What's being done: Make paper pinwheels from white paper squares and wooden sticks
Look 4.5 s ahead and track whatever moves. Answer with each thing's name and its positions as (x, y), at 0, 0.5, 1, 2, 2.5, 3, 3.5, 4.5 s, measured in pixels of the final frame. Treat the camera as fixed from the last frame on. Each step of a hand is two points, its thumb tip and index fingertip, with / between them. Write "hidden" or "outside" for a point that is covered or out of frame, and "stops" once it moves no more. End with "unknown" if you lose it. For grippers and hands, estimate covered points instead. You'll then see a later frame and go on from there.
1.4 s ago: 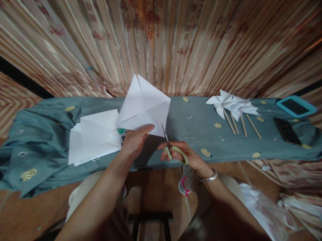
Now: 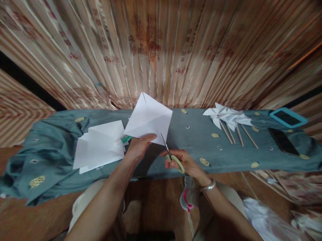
white paper square with diagonal slits: (149, 120) (153, 122) (157, 121) stops
left hand: (158, 135)/(154, 135) (161, 136)/(157, 132) (166, 138)/(161, 134) (165, 138)/(161, 133) (165, 138)/(161, 133) (164, 138)/(160, 133) (163, 137)/(159, 133) (161, 134)/(158, 126)
right hand: (169, 164)/(161, 159) (172, 163)/(164, 158) (173, 164)/(165, 158) (169, 165)/(162, 158) (169, 165)/(162, 159) (167, 165)/(162, 158) (165, 164)/(162, 158) (162, 165)/(162, 160)

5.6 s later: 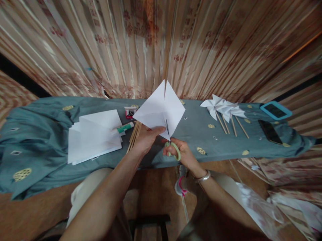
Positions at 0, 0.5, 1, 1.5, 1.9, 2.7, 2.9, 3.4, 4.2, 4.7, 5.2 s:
white paper square with diagonal slits: (162, 112) (164, 113) (163, 113) (163, 112) (164, 113) (164, 114) (162, 113) (152, 110) (178, 127) (160, 123) (145, 110)
scissors with pale green handles: (170, 141) (171, 141) (171, 141) (170, 140) (171, 140) (171, 140) (170, 144) (195, 135) (198, 125) (183, 126) (162, 145)
left hand: (166, 129)/(161, 122) (167, 130)/(164, 126) (167, 129)/(163, 123) (167, 129)/(163, 124) (167, 130)/(163, 123) (168, 130)/(163, 124) (166, 129)/(161, 122) (158, 127)/(155, 119) (166, 135)/(169, 130) (162, 129)/(155, 119) (152, 120)/(144, 112)
right hand: (167, 147)/(165, 149) (169, 146)/(167, 149) (167, 146)/(164, 147) (165, 147)/(165, 147) (165, 147)/(164, 146) (165, 146)/(165, 146) (164, 149)/(161, 149) (190, 140)/(183, 137) (186, 129)/(188, 126) (174, 129)/(173, 127) (158, 154)/(154, 152)

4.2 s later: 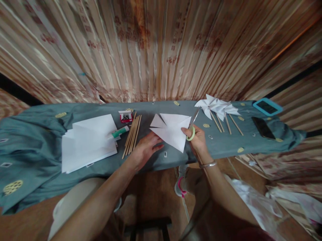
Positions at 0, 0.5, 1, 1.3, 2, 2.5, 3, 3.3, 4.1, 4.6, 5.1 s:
white paper square with diagonal slits: (173, 129) (155, 126) (139, 113) (140, 114) (144, 114) (146, 112) (145, 112) (146, 112) (144, 111) stops
scissors with pale green handles: (192, 126) (178, 128) (157, 148) (158, 147) stops
left hand: (159, 138)/(164, 133) (157, 132)/(150, 123) (146, 123)/(138, 116) (148, 124)/(140, 117) (149, 126)/(143, 120) (150, 131)/(148, 131) (151, 131)/(149, 130) (151, 130)/(149, 130) (149, 130)/(147, 129) stops
right hand: (180, 130)/(183, 127) (168, 132)/(168, 129) (153, 158)/(150, 156) (154, 155)/(149, 153) (154, 155)/(149, 153) (155, 154)/(150, 152) (154, 154)/(150, 152) (154, 154)/(151, 152) stops

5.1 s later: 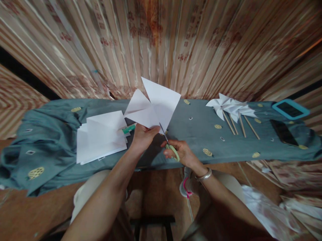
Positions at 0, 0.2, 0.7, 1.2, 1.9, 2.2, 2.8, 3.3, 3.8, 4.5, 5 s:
white paper square with diagonal slits: (154, 108) (153, 109) (153, 108) (154, 109) (165, 113) stops
left hand: (160, 127)/(156, 128) (160, 127)/(156, 127) (160, 127)/(156, 127) (160, 128)/(157, 129) (167, 135)/(164, 133) (167, 135)/(164, 132) (167, 134)/(164, 133) (168, 136)/(165, 134) stops
right hand: (161, 153)/(161, 149) (161, 153)/(162, 149) (161, 153)/(162, 149) (163, 154)/(162, 151) (165, 149)/(167, 152) (165, 148)/(165, 146) (165, 148)/(166, 149) stops

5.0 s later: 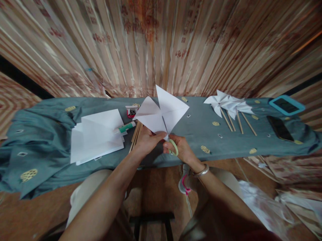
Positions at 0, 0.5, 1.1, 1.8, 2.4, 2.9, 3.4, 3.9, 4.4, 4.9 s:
white paper square with diagonal slits: (161, 112) (154, 109) (158, 116) (167, 127) (165, 125) (165, 132) (163, 131) stops
scissors with pale green handles: (169, 139) (168, 144) (196, 127) (192, 129) (190, 125) (193, 123) stops
green and white glue stick: (127, 127) (127, 127) (127, 127) (127, 127) (127, 127) (127, 127) (127, 127) (127, 128) (147, 132) (167, 138)
small white glue stick cap: (117, 131) (117, 131) (117, 131) (117, 131) (117, 131) (117, 131) (117, 131) (126, 134) (136, 138) (154, 140)
left hand: (166, 134)/(163, 133) (151, 117)/(151, 118) (153, 120)/(152, 120) unknown
right hand: (161, 144)/(165, 148) (164, 153)/(161, 150) (190, 129)/(185, 127) (181, 135)/(182, 131) (192, 130)/(196, 123) (179, 128)/(179, 121) (169, 135)/(168, 127) (171, 129)/(169, 122) (166, 134)/(164, 124) (168, 139)/(166, 135)

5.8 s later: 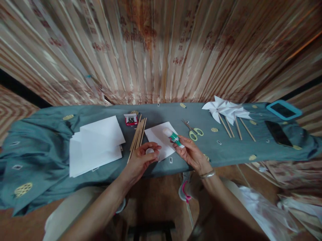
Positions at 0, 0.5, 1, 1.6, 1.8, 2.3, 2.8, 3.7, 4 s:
green and white glue stick: (174, 138) (163, 146) (164, 149) (168, 144) (180, 135) (179, 133) (171, 133) (167, 135) (166, 136)
left hand: (161, 153)/(158, 146) (162, 144)/(160, 138) (160, 144)/(161, 140) (162, 147)/(163, 141) (160, 151)/(164, 149) (158, 156)/(164, 153) stops
right hand: (180, 140)/(178, 137) (169, 145)/(164, 145) (168, 148)/(162, 146) (174, 143)/(169, 142) (185, 136)/(183, 133) (177, 135)/(180, 130) (169, 137)/(170, 128) (169, 137)/(163, 127) (170, 137)/(162, 129)

